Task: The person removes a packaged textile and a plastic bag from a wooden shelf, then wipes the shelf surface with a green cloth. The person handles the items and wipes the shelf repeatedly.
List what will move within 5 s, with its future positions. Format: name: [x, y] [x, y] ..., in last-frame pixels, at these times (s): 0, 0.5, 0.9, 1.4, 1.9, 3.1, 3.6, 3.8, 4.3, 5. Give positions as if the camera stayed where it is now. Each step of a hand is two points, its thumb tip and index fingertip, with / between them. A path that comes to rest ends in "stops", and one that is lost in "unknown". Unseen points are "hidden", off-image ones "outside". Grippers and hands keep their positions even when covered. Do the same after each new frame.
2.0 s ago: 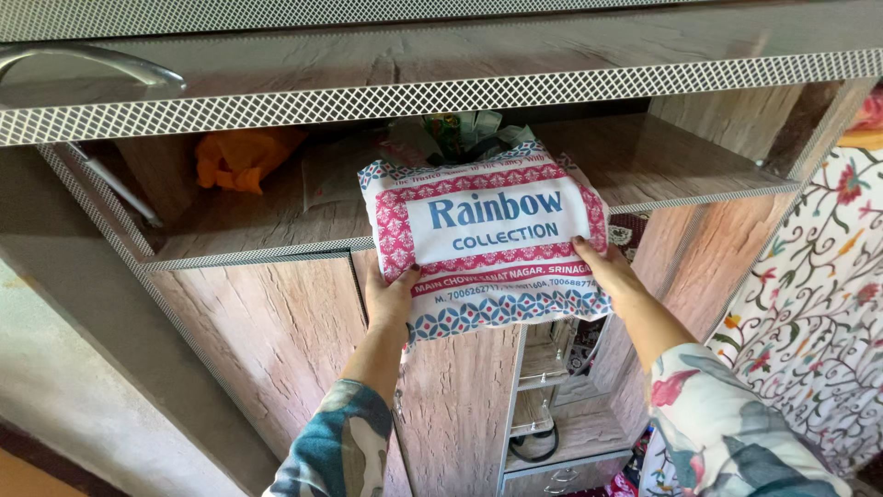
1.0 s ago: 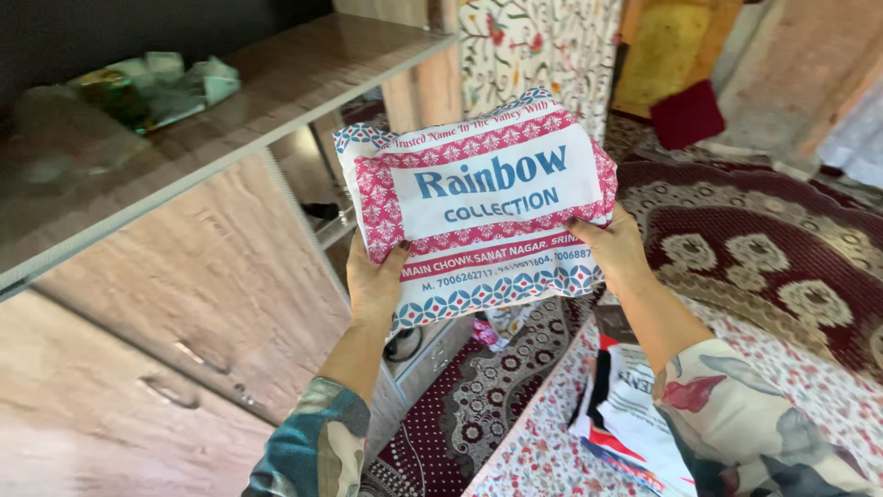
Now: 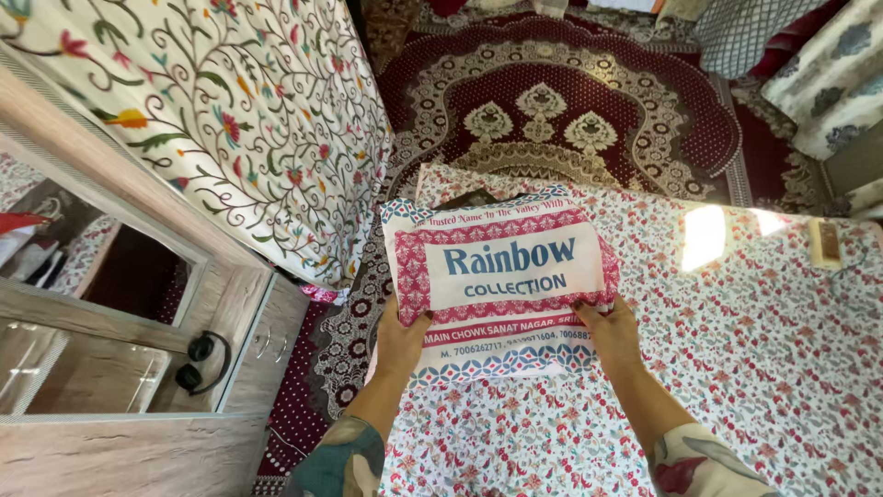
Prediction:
Rainbow Collection textile package: [499, 283] [491, 292] [489, 300] [493, 281] [494, 296] hidden hidden hidden hidden hidden
left hand: [428, 312]/[416, 292] [428, 304]/[408, 277] [423, 306]/[410, 273] [416, 289]/[404, 261] [459, 296]/[439, 257] unknown
right hand: [577, 304]/[581, 296] [562, 312]/[582, 292] [567, 308]/[584, 283] [568, 299]/[594, 278] [536, 289]/[553, 252] outside unknown

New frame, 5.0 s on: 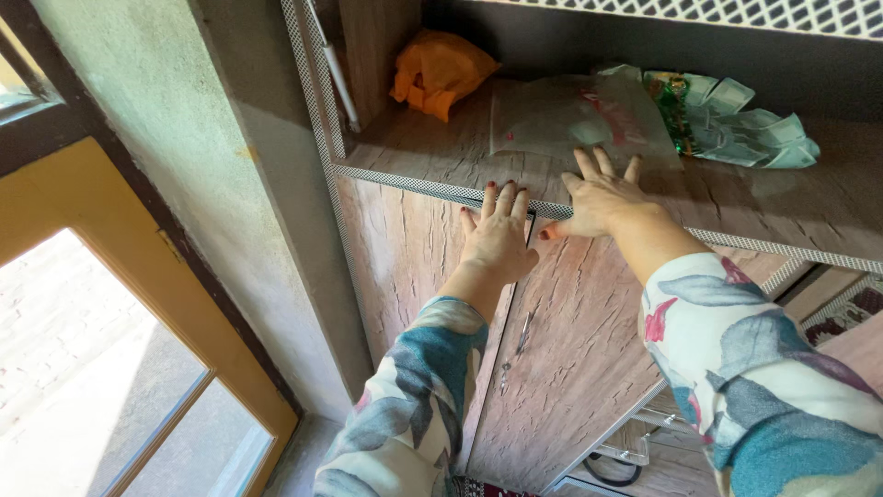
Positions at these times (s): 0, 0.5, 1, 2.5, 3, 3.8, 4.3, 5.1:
clear plastic bag with red print: [579, 117] [577, 121] [574, 137] outside hidden hidden hidden hidden
left hand: [527, 256]/[521, 188] [527, 254]/[520, 189] [533, 251]/[525, 184] outside unknown
right hand: [542, 242]/[565, 175] [546, 181]/[565, 170] [542, 188]/[563, 174] outside unknown

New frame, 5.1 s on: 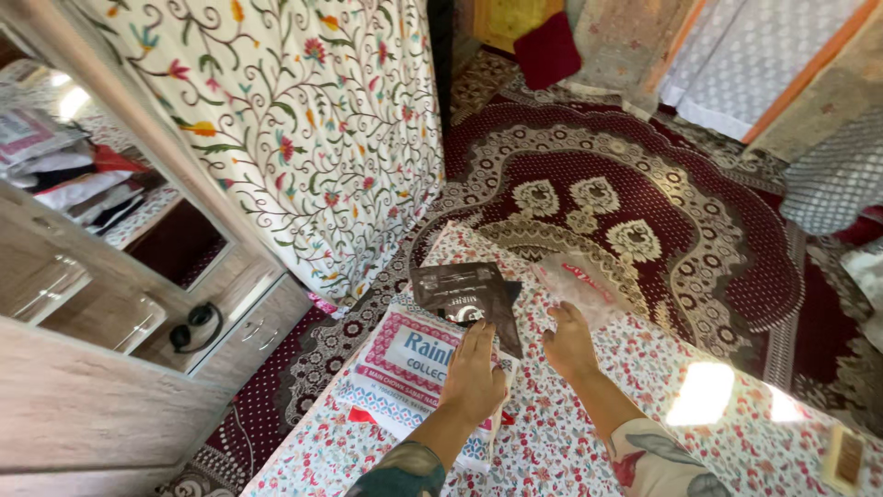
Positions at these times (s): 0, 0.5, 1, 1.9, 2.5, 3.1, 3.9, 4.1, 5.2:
left hand: [495, 369]/[490, 326] [397, 401]/[374, 345] outside/[179, 467] outside outside outside outside outside outside
right hand: [549, 332]/[551, 309] [458, 337]/[452, 299] [331, 415]/[307, 373] outside outside outside outside outside outside

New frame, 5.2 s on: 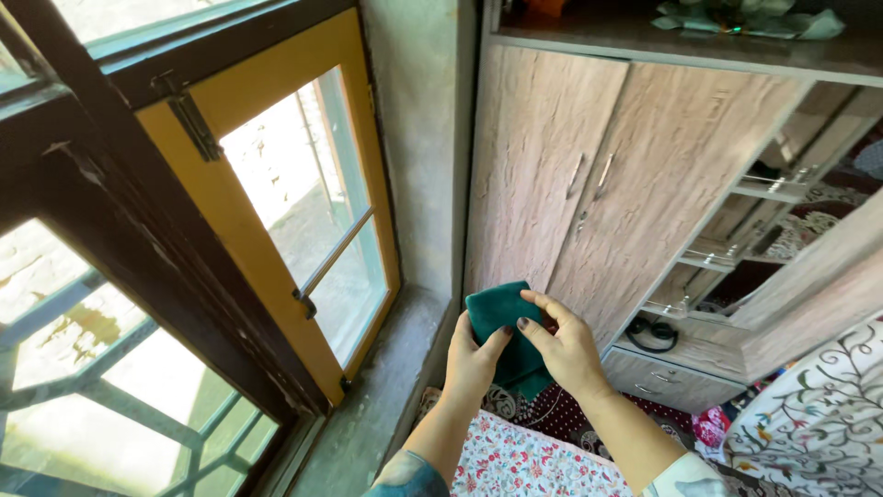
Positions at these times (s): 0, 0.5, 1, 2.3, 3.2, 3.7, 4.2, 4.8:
green cloth: [509, 335] [687, 287] [873, 253] outside outside outside [879, 103] [854, 94]
left hand: [508, 328]/[493, 309] [650, 273]/[649, 271] [814, 263]/[801, 246] [846, 112]/[856, 67] [819, 132]/[815, 91] [819, 133]/[822, 88] [822, 137]/[821, 95] [759, 126]/[761, 82]
right hand: [522, 322]/[521, 295] [680, 330]/[693, 273] outside outside outside outside [830, 115]/[826, 101] [808, 96]/[810, 91]

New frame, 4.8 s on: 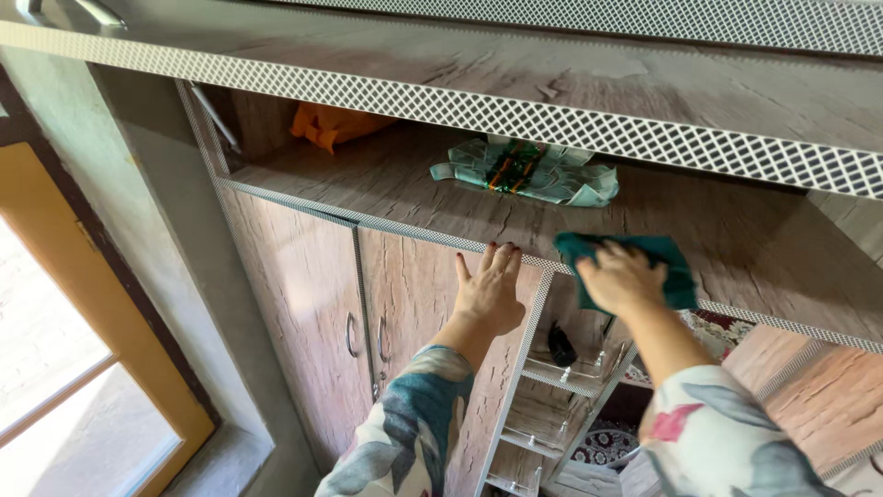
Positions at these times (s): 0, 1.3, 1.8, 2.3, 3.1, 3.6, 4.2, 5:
green cloth: [628, 268] [528, 239] [459, 229] [410, 222] [363, 207] [380, 195] [436, 216] [422, 237]
left hand: [509, 305]/[513, 248] [300, 251]/[308, 199] [303, 245]/[310, 198] [318, 246]/[322, 196] [272, 229]/[286, 186] [211, 224]/[220, 177] [206, 224]/[221, 181] [203, 222]/[219, 181]
right hand: [586, 261]/[601, 248] [484, 227]/[511, 215] [427, 227]/[450, 210] [377, 216]/[398, 202] [329, 211]/[349, 196] [345, 190]/[374, 180] [400, 205]/[433, 195] [392, 224]/[413, 212]

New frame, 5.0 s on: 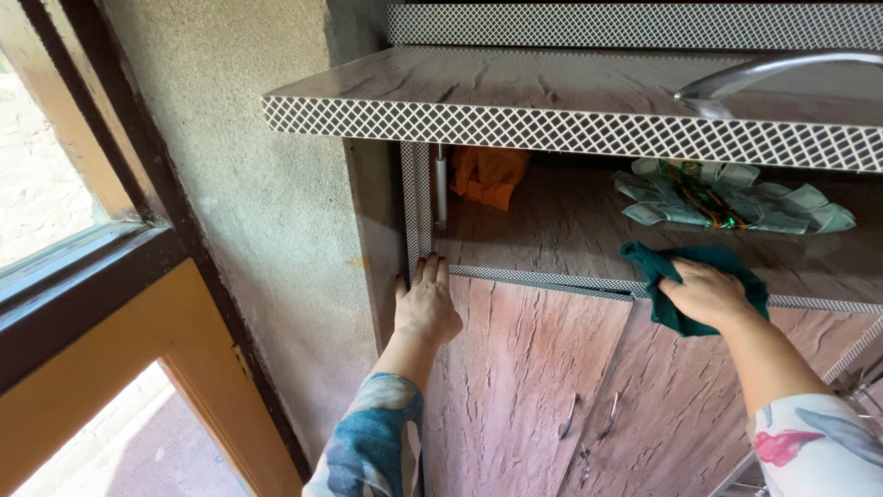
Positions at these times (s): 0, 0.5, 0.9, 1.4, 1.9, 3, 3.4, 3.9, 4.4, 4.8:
green cloth: [697, 286] [513, 273] [766, 282] [715, 277] [720, 281] outside [845, 288] outside outside outside
left hand: [439, 306]/[438, 255] [456, 308]/[448, 260] [474, 304]/[471, 255] [629, 322]/[621, 268] [693, 326]/[682, 272] [775, 340]/[750, 273] [778, 344]/[752, 273] [778, 348]/[756, 274] [864, 359]/[833, 291] outside/[872, 290]
right hand: [656, 276]/[655, 257] [490, 275]/[491, 252] [719, 268]/[732, 251] [686, 273]/[689, 254] [692, 277]/[691, 259] outside [805, 281]/[803, 265] outside [852, 308]/[841, 281] outside

